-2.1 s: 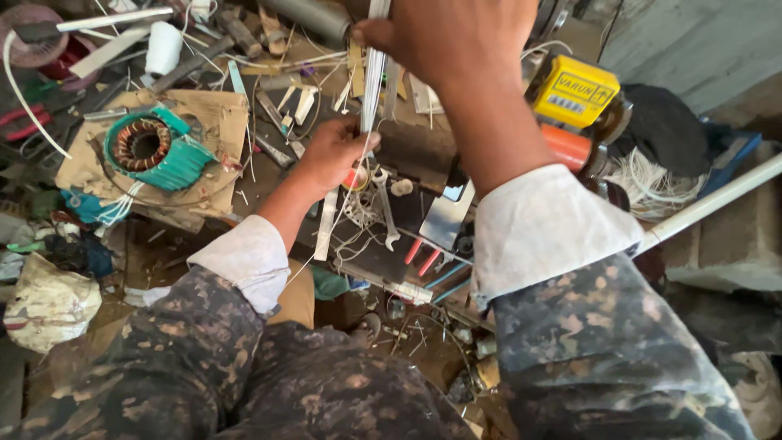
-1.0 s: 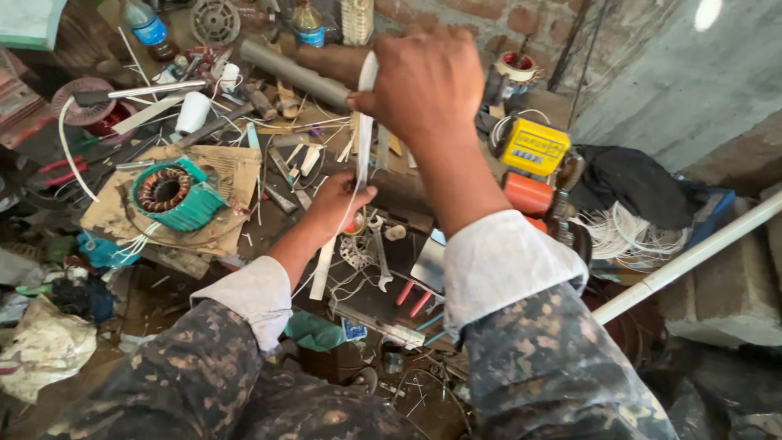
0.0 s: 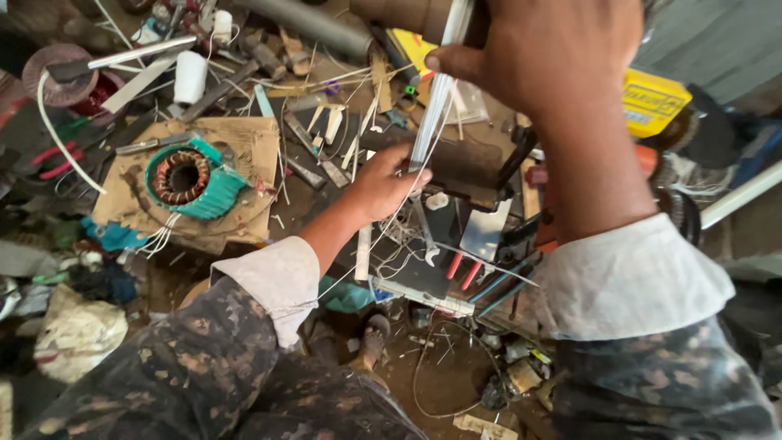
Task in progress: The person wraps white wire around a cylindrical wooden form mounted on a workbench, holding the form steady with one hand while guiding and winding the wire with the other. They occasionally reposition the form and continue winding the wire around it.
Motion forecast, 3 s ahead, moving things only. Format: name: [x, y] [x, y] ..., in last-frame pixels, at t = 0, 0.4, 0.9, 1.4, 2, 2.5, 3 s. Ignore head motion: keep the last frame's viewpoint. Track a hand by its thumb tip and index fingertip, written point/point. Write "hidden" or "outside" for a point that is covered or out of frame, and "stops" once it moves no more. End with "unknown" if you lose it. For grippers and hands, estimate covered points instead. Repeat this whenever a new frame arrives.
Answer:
stepped wooden winding form: [420, 9] [429, 10] [431, 11] [434, 7] [435, 7] [436, 8] [437, 14]

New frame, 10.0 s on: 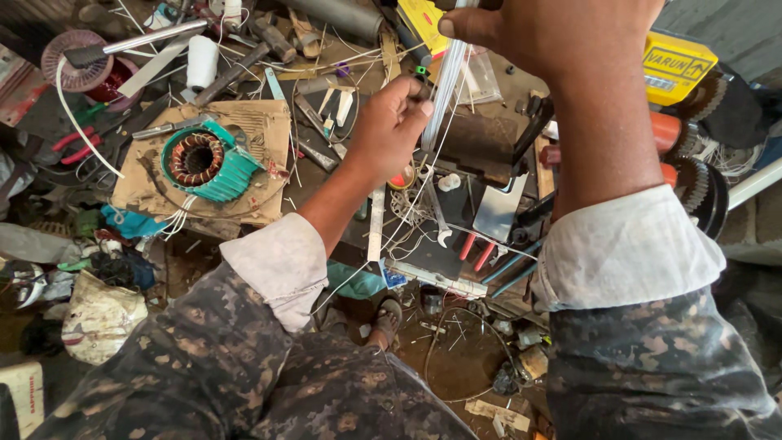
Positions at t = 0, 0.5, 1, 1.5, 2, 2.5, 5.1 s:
stepped wooden winding form: hidden outside [420, 68] [424, 80] [427, 56] [439, 31] [438, 28]
white wire coil: [450, 73] [451, 62] [450, 79] [450, 75] [451, 63] [451, 57] [454, 49]
left hand: [431, 106]/[427, 105] outside [481, 18]/[477, 15] [472, 37]/[449, 31] outside outside unknown

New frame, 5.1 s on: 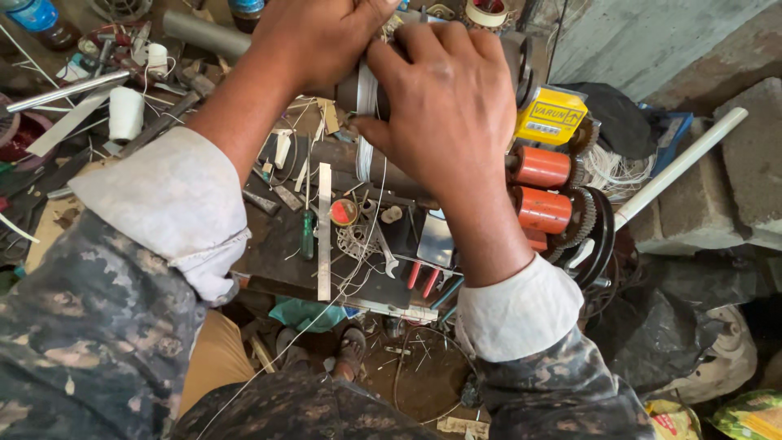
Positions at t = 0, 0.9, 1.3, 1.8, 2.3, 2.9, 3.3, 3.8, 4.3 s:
stepped wooden winding form: [349, 93] [473, 97] [472, 117] [458, 131] [447, 145] [485, 100] [351, 76] [338, 51] [339, 51]
white wire coil: [367, 110] [359, 135] [354, 149] [358, 154] [380, 104] [359, 135] [369, 99] [370, 112] [368, 115]
right hand: [366, 119]/[383, 66] [360, 160]/[370, 100] [362, 164]/[365, 113] [368, 173]/[365, 139] [367, 196]/[362, 163] [363, 169]/[372, 120] [362, 118]/[381, 55] [363, 89]/[390, 34] [363, 88]/[387, 27]

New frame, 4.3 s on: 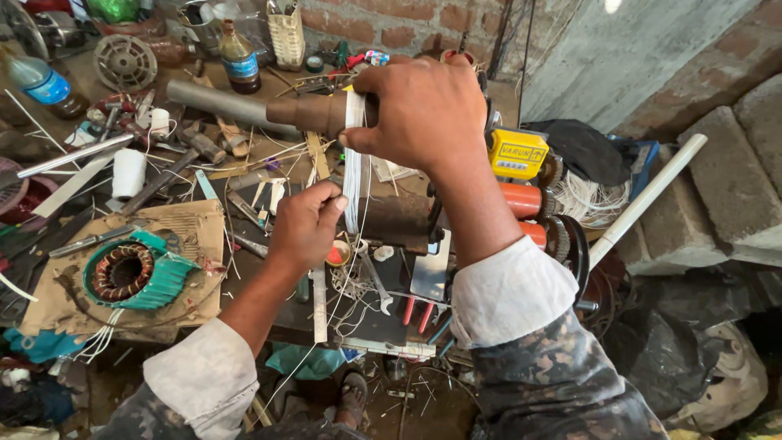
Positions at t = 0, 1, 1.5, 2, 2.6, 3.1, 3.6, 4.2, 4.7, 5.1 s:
stepped wooden winding form: [325, 114] [326, 108] [338, 103] stops
white wire coil: [354, 165] [366, 159] [377, 144] stops
left hand: [345, 199]/[339, 202] [359, 208]/[353, 205] [366, 205]/[361, 206] [364, 206]/[358, 209] [363, 207]/[360, 206] [362, 207]/[360, 207] [362, 208]/[360, 208] [361, 210]/[360, 211] stops
right hand: [348, 143]/[366, 92] [357, 139]/[374, 89] [361, 134]/[375, 74] [358, 136]/[374, 75] stops

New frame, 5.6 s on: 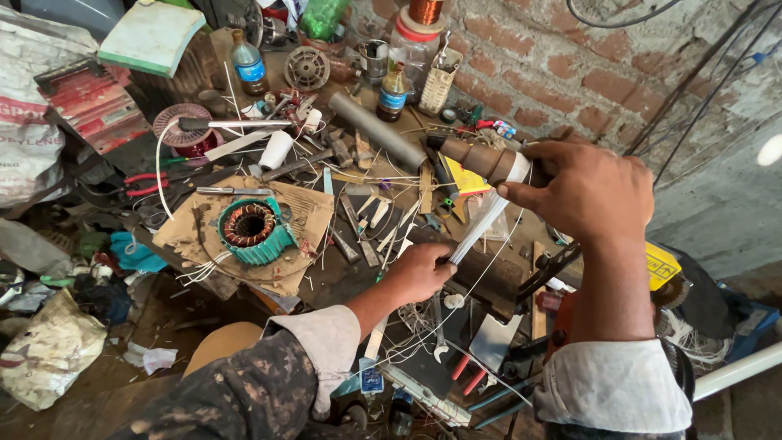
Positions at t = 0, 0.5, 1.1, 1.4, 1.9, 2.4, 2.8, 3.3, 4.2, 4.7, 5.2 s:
left hand: [455, 268]/[451, 257] [456, 267]/[452, 260] [457, 252]/[454, 243] [459, 251]/[456, 242] [461, 247]/[456, 238] [468, 248]/[462, 239] [465, 247]/[459, 243] [471, 254]/[460, 245] [478, 252]/[466, 240] [472, 250]/[466, 239] [478, 253]/[464, 244]

